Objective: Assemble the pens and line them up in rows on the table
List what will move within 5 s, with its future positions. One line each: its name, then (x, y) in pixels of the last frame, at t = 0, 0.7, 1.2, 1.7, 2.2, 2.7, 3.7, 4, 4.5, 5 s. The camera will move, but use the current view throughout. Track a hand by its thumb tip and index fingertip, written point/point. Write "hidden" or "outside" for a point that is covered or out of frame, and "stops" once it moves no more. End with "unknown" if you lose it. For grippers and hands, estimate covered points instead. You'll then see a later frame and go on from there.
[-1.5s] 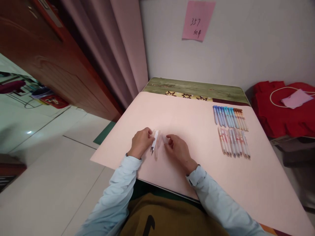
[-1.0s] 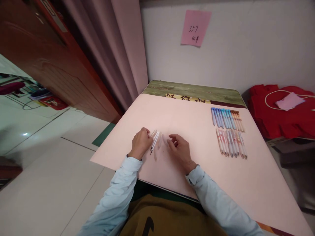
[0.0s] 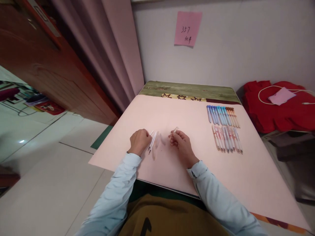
orange-patterned pen barrel: (174, 132) (178, 130) (180, 132) (166, 139) (165, 141) (159, 149) (202, 126) (200, 127) (199, 127) (195, 129)
white pen refill: (151, 135) (169, 144) (149, 139) (146, 133) (137, 132) (141, 131) (183, 115) (179, 112) (179, 113) (183, 113)
translucent beige pen grip: (154, 154) (154, 154) (154, 154) (154, 154) (154, 154) (166, 144) (192, 124) (189, 126) stops
left hand: (147, 137)/(148, 138) (169, 144)/(167, 147) (150, 136)/(147, 132) (144, 130)/(144, 131) (135, 130)/(135, 130) (139, 129)/(140, 129) (180, 114)/(178, 116) (176, 111)/(174, 113) (176, 112)/(174, 114) (182, 114)/(180, 115)
right hand: (174, 133)/(172, 134) (178, 129)/(176, 133) (180, 132)/(179, 135) (164, 143)/(167, 141) (162, 145)/(165, 143) (159, 153)/(162, 153) (196, 127)/(196, 129) (195, 128)/(194, 130) (194, 129)/(193, 130) (193, 128)/(192, 131)

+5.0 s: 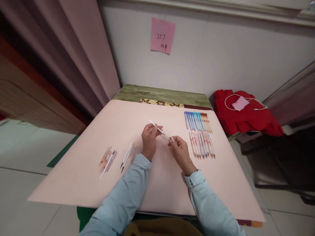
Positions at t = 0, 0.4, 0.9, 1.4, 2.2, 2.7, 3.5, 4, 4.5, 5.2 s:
orange-patterned pen barrel: (173, 140) (169, 137) (164, 132) (158, 127) (152, 127) (156, 129) (157, 128) (158, 128) (160, 129) (161, 128)
white pen refill: (157, 127) (167, 130) (183, 129) (179, 130) (161, 134) (165, 134) hidden hidden hidden hidden
translucent beige pen grip: (166, 138) (172, 139) (180, 137) (179, 137) (168, 141) (173, 139) (174, 139) (172, 139) stops
left hand: (158, 126)/(157, 126) (167, 129)/(167, 128) (182, 145)/(179, 145) (162, 128)/(163, 128) (155, 126)/(156, 127) (164, 131)/(161, 131) (165, 132)/(164, 130) (165, 132)/(164, 130) (166, 133)/(166, 131) (168, 134)/(168, 133)
right hand: (170, 140)/(170, 143) (172, 139)/(171, 142) (182, 134)/(178, 131) (179, 136)/(177, 136) (169, 142)/(169, 142) (172, 141)/(175, 140) (177, 138)/(173, 143) (173, 140)/(173, 142) (176, 139)/(172, 145) (174, 140)/(171, 147)

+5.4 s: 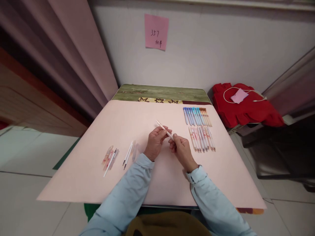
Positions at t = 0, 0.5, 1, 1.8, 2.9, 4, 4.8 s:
orange-patterned pen barrel: (161, 126) (161, 127) (171, 134) (180, 134) stops
translucent beige pen grip: (171, 136) (169, 136) (173, 149) (184, 145) stops
left hand: (166, 130)/(167, 129) (166, 130)/(166, 130) (178, 138)/(171, 134) (170, 148)/(171, 148) (111, 165)/(109, 167) (97, 172)/(95, 176) (103, 181)/(100, 185)
right hand: (174, 135)/(170, 142) (172, 136)/(169, 143) (179, 142)/(173, 146) (172, 146)/(167, 151) (182, 142)/(187, 144) (131, 157)/(134, 145) (135, 148)/(136, 144)

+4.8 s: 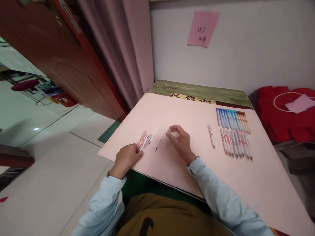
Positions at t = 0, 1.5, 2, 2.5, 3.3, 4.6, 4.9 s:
purple-patterned pen barrel: (148, 141) (148, 141) (148, 141) (148, 141) (148, 141) (168, 123) (193, 120)
white pen refill: (144, 144) (171, 134) (182, 131) (185, 128) (195, 126) (196, 126) (205, 124)
translucent gray pen grip: (171, 131) (184, 138) (189, 136) (189, 133) (191, 135) (192, 135) (202, 131)
left hand: (140, 152)/(137, 155) (166, 130)/(162, 130) (159, 124)/(158, 124) (142, 137)/(140, 139) (143, 139)/(141, 141) (167, 130)/(163, 132) (198, 119)/(195, 123)
right hand: (169, 133)/(170, 129) (184, 140)/(182, 137) (188, 138)/(185, 135) (192, 134)/(189, 132) (195, 131)/(190, 130) (195, 132)/(192, 134) (204, 129)/(202, 131)

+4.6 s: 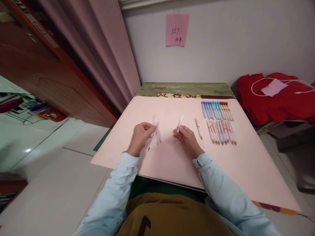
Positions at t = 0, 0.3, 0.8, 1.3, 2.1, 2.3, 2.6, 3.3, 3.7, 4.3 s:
purple-patterned pen barrel: (155, 123) (178, 116) (166, 107) (170, 108) (173, 111) (172, 110) (159, 109) (167, 127) (166, 112) (172, 111)
white pen refill: (181, 122) (188, 118) (176, 117) (176, 115) (180, 117) stops
translucent gray pen grip: (178, 130) (186, 126) (179, 122) (179, 121) (185, 122) (184, 122) (183, 124) (185, 124) (184, 123) (182, 123)
left hand: (153, 130)/(150, 132) (181, 115)/(179, 119) (169, 108)/(169, 109) (173, 109)/(174, 110) (178, 111)/(177, 113) (176, 111)/(176, 112) (163, 108)/(164, 110) (167, 130)/(167, 132) (171, 110)/(172, 112) (176, 112)/(176, 114)
right hand: (179, 127)/(178, 129) (187, 123)/(187, 125) (180, 123)/(179, 125) (181, 122)/(179, 124) (185, 121)/(184, 125) (185, 121)/(183, 126) (184, 123)/(184, 126) (185, 123)/(184, 125) (185, 123)/(185, 124) (184, 122)/(183, 126)

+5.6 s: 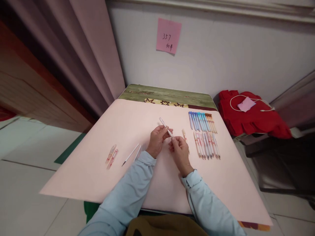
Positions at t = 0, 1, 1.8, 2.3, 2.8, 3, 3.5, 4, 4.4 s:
orange-patterned pen barrel: (185, 135) (185, 135) (185, 135) (185, 135) (185, 135) (185, 135) (184, 133) (186, 136) (195, 138)
translucent beige pen grip: hidden (188, 150) (188, 150) (188, 150) (188, 150) (188, 150) (193, 151) (197, 152) (200, 153)
purple-patterned pen barrel: (163, 123) (163, 123) (164, 124) (164, 123) (165, 124) (165, 124) (164, 124) (175, 136) (192, 139)
translucent gray pen grip: (171, 136) (170, 137) (171, 136) (169, 136) (169, 136) (169, 136) (170, 137) (177, 151) (196, 153)
left hand: (168, 127)/(167, 129) (168, 128)/(166, 130) (168, 128)/(171, 129) (169, 128)/(168, 131) (169, 128)/(168, 131) (169, 129)/(170, 131) (168, 127)/(168, 129) (181, 140)/(176, 139) (195, 143)/(188, 139)
right hand: (174, 137)/(172, 142) (170, 139)/(171, 140) (176, 137)/(170, 144) (171, 139)/(171, 142) (169, 140)/(170, 142) (171, 139)/(169, 143) (184, 135)/(184, 136) (189, 142)/(190, 144) (202, 140)/(204, 145)

